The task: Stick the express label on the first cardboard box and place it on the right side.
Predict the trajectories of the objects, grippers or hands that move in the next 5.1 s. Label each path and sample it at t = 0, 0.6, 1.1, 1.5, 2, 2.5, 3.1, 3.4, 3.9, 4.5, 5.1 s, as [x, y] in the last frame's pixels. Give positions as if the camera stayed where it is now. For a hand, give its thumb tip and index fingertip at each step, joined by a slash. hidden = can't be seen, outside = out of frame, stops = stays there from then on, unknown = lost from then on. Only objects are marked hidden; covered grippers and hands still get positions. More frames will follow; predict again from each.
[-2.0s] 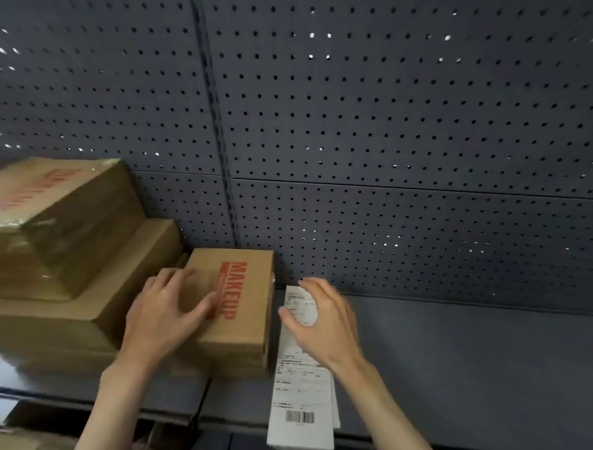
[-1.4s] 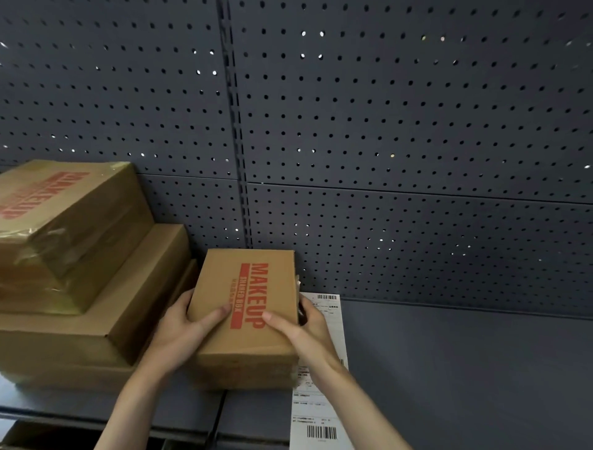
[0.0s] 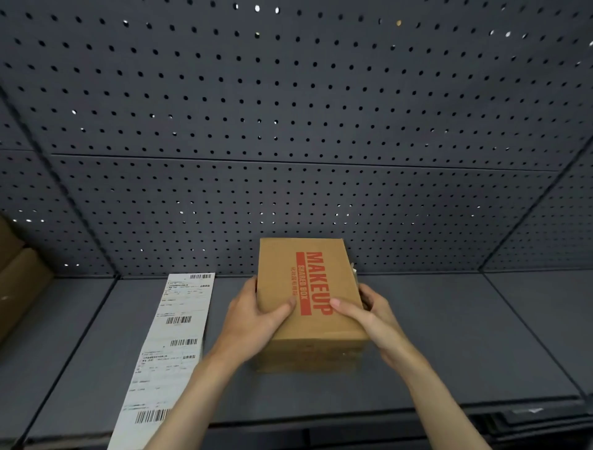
strip of express labels on backing paper: [167, 353] [167, 353] [171, 365] [164, 369] [165, 369] [163, 377] [164, 379] [163, 389] [163, 387] [175, 331] [175, 331]
white express label: hidden hidden hidden hidden hidden hidden hidden [170, 341] [217, 284] [246, 243] [290, 283]
left hand: [294, 298]/[276, 280] [187, 307]/[191, 313] [129, 387]/[131, 386] [109, 416]/[96, 425] [132, 408]/[134, 408] [130, 415]/[144, 399] [117, 430]/[128, 429] [110, 429]/[126, 422] [91, 430]/[91, 443] [197, 296]/[206, 321] [264, 272]/[281, 277]
right hand: [329, 304]/[336, 286] [290, 304]/[304, 285] outside/[160, 417] [156, 399]/[162, 411] [150, 399]/[146, 405] [128, 405]/[131, 395] [163, 371]/[156, 385] [189, 316]/[181, 326] [247, 242]/[239, 249] [274, 232]/[274, 237] [331, 271]/[335, 277]

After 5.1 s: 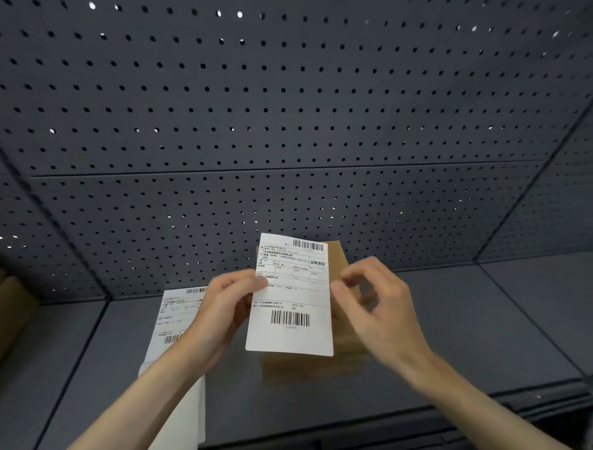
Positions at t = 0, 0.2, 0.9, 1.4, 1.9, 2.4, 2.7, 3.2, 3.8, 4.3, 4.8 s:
cardboard box with red MAKEUP print: [320, 320] [320, 320] [320, 320] [320, 320] [320, 320] [320, 320] [320, 320] [320, 320] [320, 320] [320, 320] [318, 307]
white express label: [292, 294] [302, 292] [309, 285] [309, 284] [309, 283] [309, 284] [307, 288] [310, 289] [307, 286] [307, 286] [315, 289]
left hand: [264, 285]/[281, 288] [276, 282]/[287, 292] [283, 273]/[274, 301] [283, 268]/[268, 298] [283, 268]/[274, 294] [283, 269]/[273, 292] [285, 271]/[268, 295] [299, 278]/[297, 258] [295, 288]/[291, 245] [290, 337]/[281, 295] [298, 323]/[283, 306]
right hand: [333, 279]/[336, 284] [334, 280]/[328, 289] [336, 273]/[333, 278] [335, 273]/[332, 276] [332, 274]/[332, 280] [332, 278]/[332, 282] [331, 280]/[339, 272] [308, 288]/[300, 253] [319, 303]/[312, 259] [333, 345]/[342, 309] [338, 313]/[345, 304]

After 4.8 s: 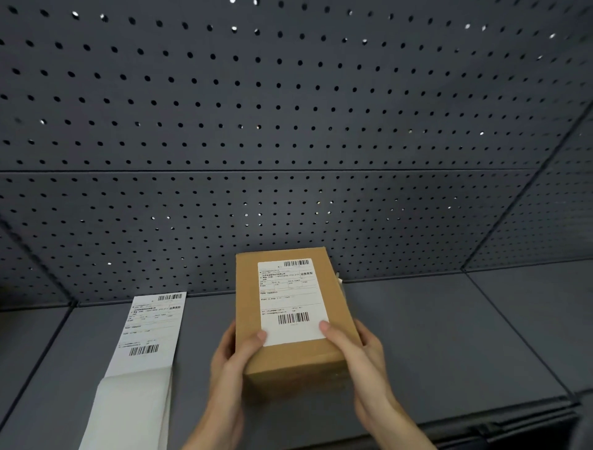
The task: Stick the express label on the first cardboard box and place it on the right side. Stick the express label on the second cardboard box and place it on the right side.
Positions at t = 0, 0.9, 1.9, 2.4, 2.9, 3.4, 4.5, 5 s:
cardboard box with red MAKEUP print: [295, 320] [560, 290] [468, 273] stops
tape-wrapped MAKEUP cardboard box: hidden hidden outside outside outside outside [277, 318] [268, 320]
white express label: [291, 302] [565, 274] hidden hidden hidden hidden [545, 281] hidden
left hand: [269, 340]/[257, 317] [568, 299]/[501, 281] [270, 314]/[271, 319] outside unknown
right hand: [314, 328]/[324, 317] outside/[586, 302] [364, 317]/[369, 306] outside outside outside [291, 378]/[304, 322] [271, 373]/[295, 311]

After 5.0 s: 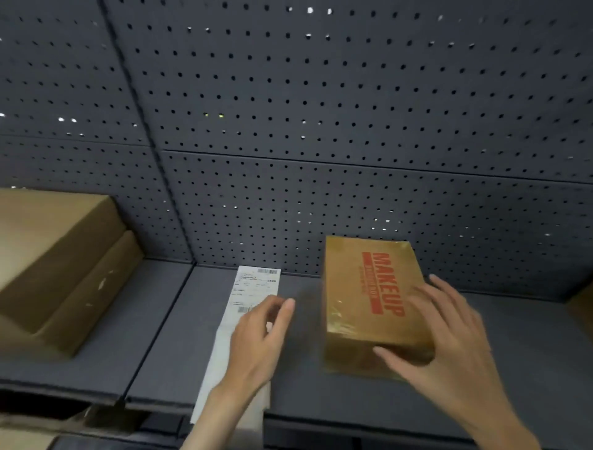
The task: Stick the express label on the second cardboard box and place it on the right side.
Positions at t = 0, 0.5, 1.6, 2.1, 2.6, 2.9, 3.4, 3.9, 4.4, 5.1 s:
strip of express labels on backing paper: [232, 348] [234, 354] [222, 348] [227, 348] [229, 352] [230, 358] [228, 365] [213, 369] [234, 352] [253, 320]
white express label: hidden hidden hidden hidden hidden hidden [247, 350] [266, 319] [340, 282] [309, 260]
left hand: [291, 302]/[291, 318] [233, 328]/[221, 334] [208, 326]/[197, 335] [217, 353]/[224, 354] [223, 366]/[214, 370] [214, 380]/[220, 387] [192, 386]/[189, 399] [146, 391]/[141, 401] [122, 364]/[107, 406] [293, 239]/[310, 261]
right hand: [377, 350]/[403, 299] [247, 339]/[249, 332] [244, 313]/[242, 314] [231, 355]/[237, 353] [225, 353]/[224, 363] [224, 361]/[219, 369] [254, 323]/[246, 331] [301, 282]/[292, 288] [373, 248]/[365, 254] [325, 279]/[319, 271]

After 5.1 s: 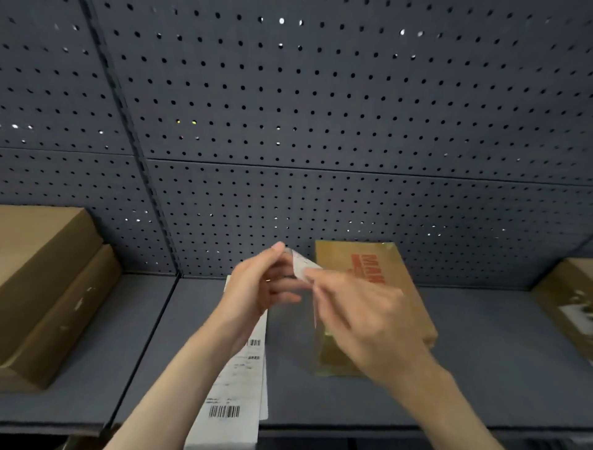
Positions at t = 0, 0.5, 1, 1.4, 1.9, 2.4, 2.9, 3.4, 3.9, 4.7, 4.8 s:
tape-wrapped MAKEUP cardboard box: [371, 297] [371, 297] [371, 297] [371, 297] [371, 297] [371, 297] [371, 297] [371, 297] [371, 297] [367, 306] [379, 307]
white express label: [304, 266] [355, 278] [365, 273] [375, 269] [366, 279] [364, 282] [365, 285] [362, 285] [365, 280] [369, 283] [380, 285]
left hand: [286, 246]/[303, 267] [334, 268]/[337, 279] [344, 264]/[348, 274] [343, 259]/[353, 273] [336, 261]/[330, 280] [335, 263]/[332, 279] [335, 271]/[324, 284] [348, 270]/[343, 244] [366, 332]/[359, 299] [364, 318]/[347, 302] [375, 321]/[358, 304]
right hand: [322, 284]/[315, 277] [394, 271]/[391, 275] [399, 266]/[394, 272] [400, 267]/[393, 276] [396, 264]/[402, 285] [392, 268]/[397, 285] [384, 270]/[402, 286] [374, 272]/[367, 248] [379, 326]/[363, 302] [390, 312]/[403, 306] [402, 314]/[416, 309]

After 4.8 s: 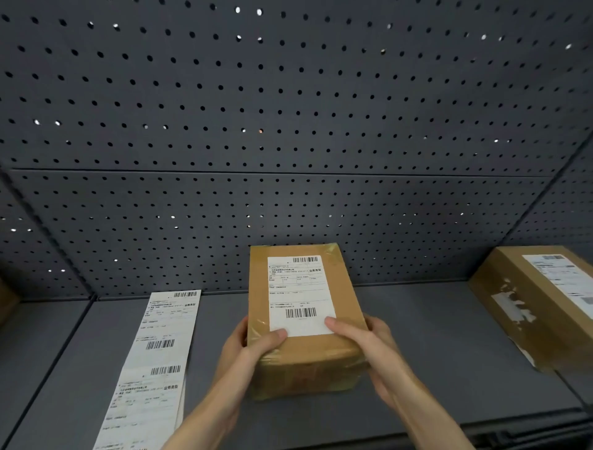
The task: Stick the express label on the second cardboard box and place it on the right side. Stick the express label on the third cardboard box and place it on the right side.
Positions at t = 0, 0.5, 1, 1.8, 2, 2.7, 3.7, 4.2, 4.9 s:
tape-wrapped MAKEUP cardboard box: [304, 317] [578, 271] outside [574, 232] stops
plain flat cardboard box: hidden hidden hidden hidden hidden outside outside [24, 334] [287, 337]
white express label: [300, 295] [524, 251] outside outside stops
left hand: [287, 338]/[280, 317] [517, 296]/[454, 265] outside/[571, 242] [520, 247]/[507, 242] [355, 278]/[354, 275] outside outside outside [241, 365]/[226, 345]
right hand: [324, 325]/[340, 317] [553, 284]/[547, 277] outside outside [462, 249]/[478, 221] outside outside [62, 380]/[146, 304] [339, 369]/[338, 335]

